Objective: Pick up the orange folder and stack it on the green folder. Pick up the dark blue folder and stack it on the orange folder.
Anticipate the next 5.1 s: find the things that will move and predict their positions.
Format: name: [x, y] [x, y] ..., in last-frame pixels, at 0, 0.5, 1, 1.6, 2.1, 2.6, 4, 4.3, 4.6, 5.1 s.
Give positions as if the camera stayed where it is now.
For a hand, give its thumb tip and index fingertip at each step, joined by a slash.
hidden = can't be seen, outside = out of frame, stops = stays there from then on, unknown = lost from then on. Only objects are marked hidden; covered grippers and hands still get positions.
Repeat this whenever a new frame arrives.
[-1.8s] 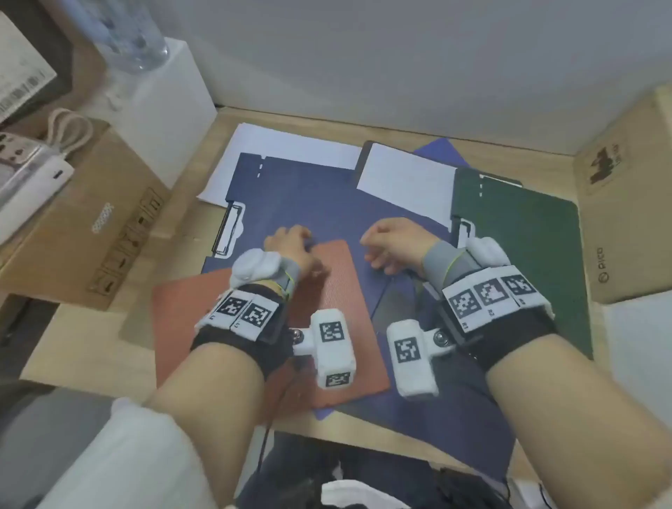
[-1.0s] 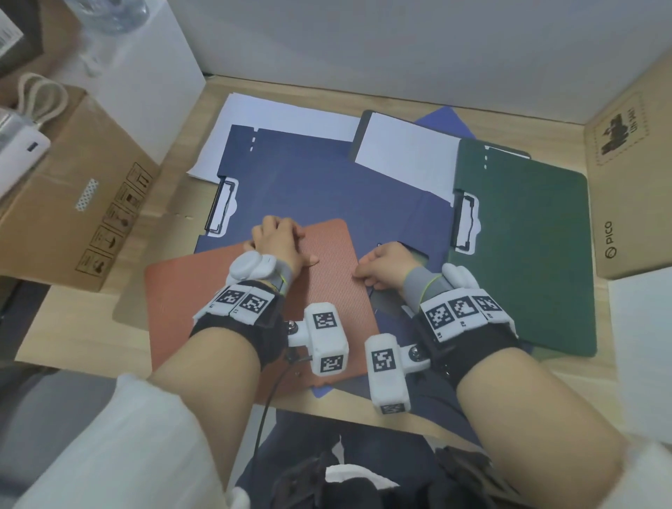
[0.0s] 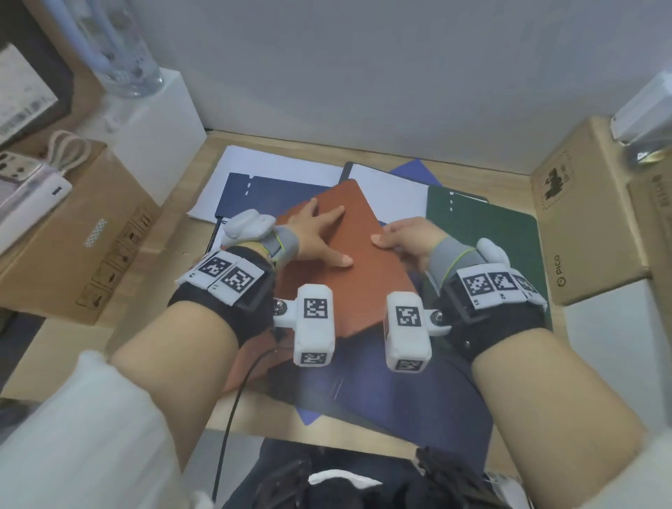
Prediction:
orange folder: [320, 275] [344, 182] [387, 98] [484, 244] [512, 254] [512, 248] stops
dark blue folder: [388, 362] [388, 362] [388, 362] [388, 362] [388, 362] [405, 314] [354, 207] [388, 174] [456, 244] [483, 275]
left hand: [349, 265]/[341, 206] [329, 212]/[356, 181] [340, 61]/[328, 41] [403, 252]/[418, 245] [443, 259]/[455, 257] [379, 274]/[354, 236] [351, 190]/[371, 194] [347, 152]/[345, 144] [393, 222]/[400, 219] [431, 248]/[438, 249]
right hand: [369, 244]/[375, 242] [405, 182]/[403, 186] [429, 157]/[426, 170] [512, 271]/[516, 278] [515, 281]/[534, 279] [445, 247]/[448, 234] [346, 183]/[353, 162] [411, 180]/[435, 166] [474, 236]/[515, 224] [500, 281]/[510, 273]

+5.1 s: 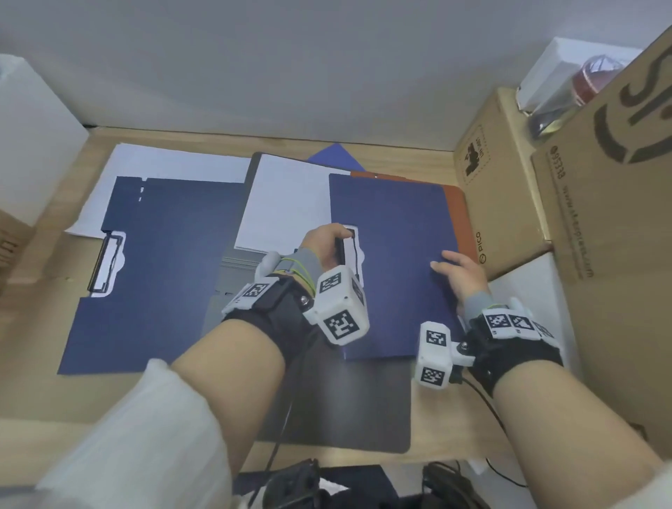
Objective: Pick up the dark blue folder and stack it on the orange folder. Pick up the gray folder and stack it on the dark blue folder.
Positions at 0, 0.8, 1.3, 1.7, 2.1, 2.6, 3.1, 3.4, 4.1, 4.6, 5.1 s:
dark blue folder: [399, 262] [402, 246] stops
gray folder with paper: [310, 315] [310, 315] [280, 313] [255, 307] [209, 287] [133, 295] [117, 250] [176, 206] [259, 222] [249, 197] [230, 161]
left hand: [345, 240]/[349, 241] [264, 244]/[250, 226] [228, 298]/[213, 293] [214, 297]/[214, 287] [118, 305]/[122, 291] [46, 327]/[55, 321] [72, 180]/[75, 146] [151, 189]/[154, 168] [207, 227]/[204, 235] [168, 175]/[167, 189] [135, 140]/[141, 123]
right hand: [423, 264]/[435, 253] [322, 250]/[317, 237] [288, 298]/[290, 286] [265, 291]/[274, 282] [228, 251]/[233, 249] [154, 251]/[155, 247] [61, 182]/[73, 202] [149, 163]/[170, 180] [320, 205]/[311, 220] [312, 205]/[302, 223] [306, 197]/[317, 170]

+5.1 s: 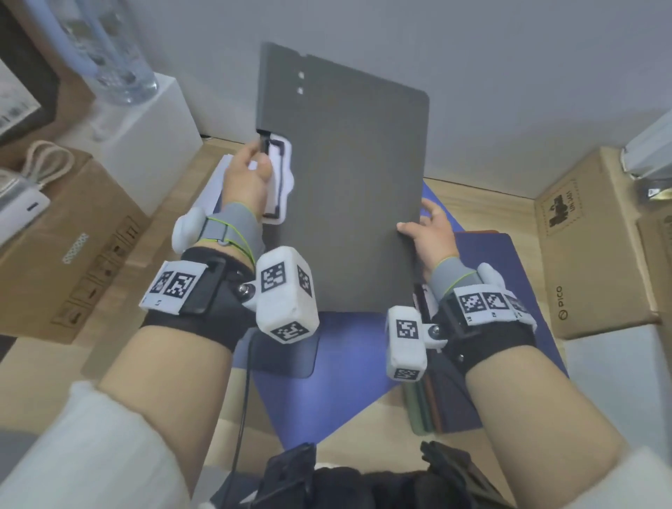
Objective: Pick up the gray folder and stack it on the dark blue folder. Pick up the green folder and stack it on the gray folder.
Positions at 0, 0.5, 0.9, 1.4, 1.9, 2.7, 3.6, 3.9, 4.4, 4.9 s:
orange folder: hidden hidden hidden [420, 266] [420, 266] [435, 265] [443, 259] [431, 265] [423, 266] [423, 266]
dark blue folder: [494, 294] [494, 294] [494, 294] [494, 294] [494, 294] [590, 439] hidden hidden hidden hidden
gray folder with paper: [344, 189] [461, 314] [479, 312] [495, 323] [512, 331] [530, 323] [533, 319] [510, 327] [506, 335] [506, 335]
olive green folder: [416, 409] [416, 409] [416, 409] [416, 409] [401, 283] [417, 290] [413, 294] [372, 309] [322, 275] [405, 202]
dark green folder: [425, 407] hidden hidden hidden hidden [427, 267] [437, 262] [425, 267] hidden hidden
left hand: [269, 161]/[273, 147] [399, 289]/[397, 273] [415, 306]/[422, 289] [421, 309]/[428, 282] [391, 297]/[390, 290] [409, 299]/[403, 290] [409, 285]/[407, 286] [338, 246]/[339, 253] [266, 207]/[266, 205] [419, 205]/[387, 172]
right hand: [399, 229]/[410, 204] [486, 298]/[511, 292] [497, 304]/[528, 305] [527, 330]/[554, 346] [438, 305]/[461, 282] [423, 321]/[465, 270] [434, 314]/[476, 271] [430, 322]/[468, 278] [395, 262]/[391, 287] [389, 217]/[402, 222]

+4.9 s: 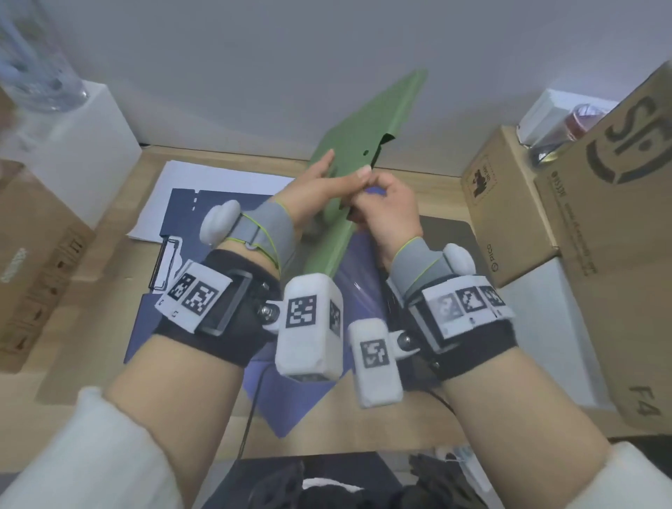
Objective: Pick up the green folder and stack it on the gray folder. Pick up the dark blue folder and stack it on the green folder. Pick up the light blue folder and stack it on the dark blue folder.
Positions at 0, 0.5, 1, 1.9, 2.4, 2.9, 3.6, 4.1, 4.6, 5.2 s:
olive green folder: [352, 173] [351, 158] [424, 272] [448, 282] stops
dark blue folder: [205, 252] [205, 252] [205, 252] [205, 252] [219, 259] [248, 228] [450, 270] [450, 251] stops
light blue folder: [352, 289] [352, 289] [352, 289] [352, 289] [352, 289] [352, 289] [352, 289] [352, 289] [325, 246] [318, 196]
left hand: [364, 174]/[332, 154] [331, 143]/[344, 147] [395, 243]/[424, 254] [313, 252]/[310, 250] [194, 289]/[154, 281] [200, 225]/[215, 239] [394, 275]/[404, 266] [329, 248]/[319, 231] [309, 219]/[282, 226] [332, 134]/[320, 153]
right hand: [340, 190]/[351, 191] [327, 200]/[329, 165] [378, 277]/[392, 248] [326, 264]/[325, 247] [263, 284]/[270, 266] [312, 234]/[323, 220] [417, 273]/[424, 258] [368, 253]/[364, 241] [343, 277]/[356, 256] [322, 246]/[345, 217]

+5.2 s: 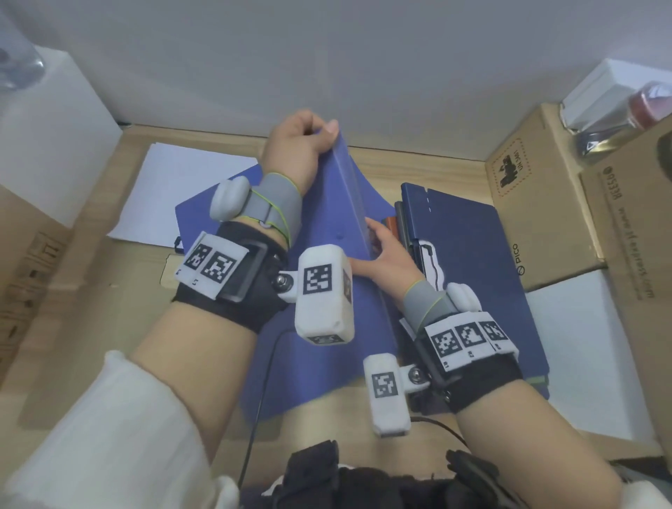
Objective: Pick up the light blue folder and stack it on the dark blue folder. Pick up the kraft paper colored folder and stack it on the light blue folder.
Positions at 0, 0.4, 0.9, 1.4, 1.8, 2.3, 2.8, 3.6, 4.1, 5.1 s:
orange folder: [391, 227] [391, 227] [391, 227] [391, 227] [391, 227] [391, 227] [391, 227] [388, 237] stops
light blue folder: [331, 236] [342, 205] [352, 140] [360, 165] [441, 249] [471, 270] [472, 266] [469, 270] [464, 269] [464, 269]
kraft folder with paper: [152, 257] [152, 257] [152, 257] [152, 257] [152, 257] [152, 257] [152, 257] [152, 257] [194, 268] [212, 264]
left hand: [344, 125]/[330, 149] [401, 39]/[383, 39] [401, 193]/[358, 145] [331, 179]/[369, 168] [424, 235]/[424, 230] [435, 264]/[419, 252] [418, 269]/[427, 252] [407, 278]/[400, 264] [236, 326]/[231, 266] [248, 330]/[247, 268]
right hand: [331, 259]/[356, 219] [358, 220]/[363, 222] [363, 174]/[356, 151] [341, 242]/[333, 192] [398, 270]/[409, 225] [411, 282]/[427, 245] [413, 276]/[428, 242] [385, 281]/[393, 241] [299, 268]/[317, 243] [301, 205]/[309, 206]

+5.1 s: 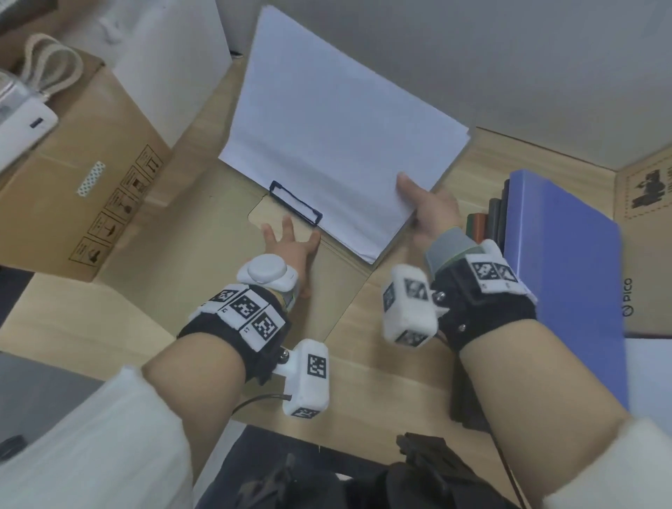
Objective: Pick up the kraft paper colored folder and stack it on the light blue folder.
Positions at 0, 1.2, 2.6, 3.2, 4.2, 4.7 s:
dark blue folder: hidden hidden hidden hidden [562, 437] [542, 442]
light blue folder: [567, 289] [567, 289] [567, 289] [567, 289] [496, 209] [468, 208]
kraft folder with paper: [289, 215] [296, 219] [541, 172] [545, 297] [516, 295] [491, 291]
left hand: [306, 289]/[318, 228] [260, 262]/[264, 244] [499, 187]/[511, 192] [534, 281]/[521, 266] [495, 278]/[458, 262] [454, 272]/[455, 270]
right hand: [396, 176]/[402, 179] [368, 254]/[376, 225] [555, 202]/[592, 159] [591, 311]/[589, 327] [578, 291]/[559, 308] [562, 285]/[542, 305]

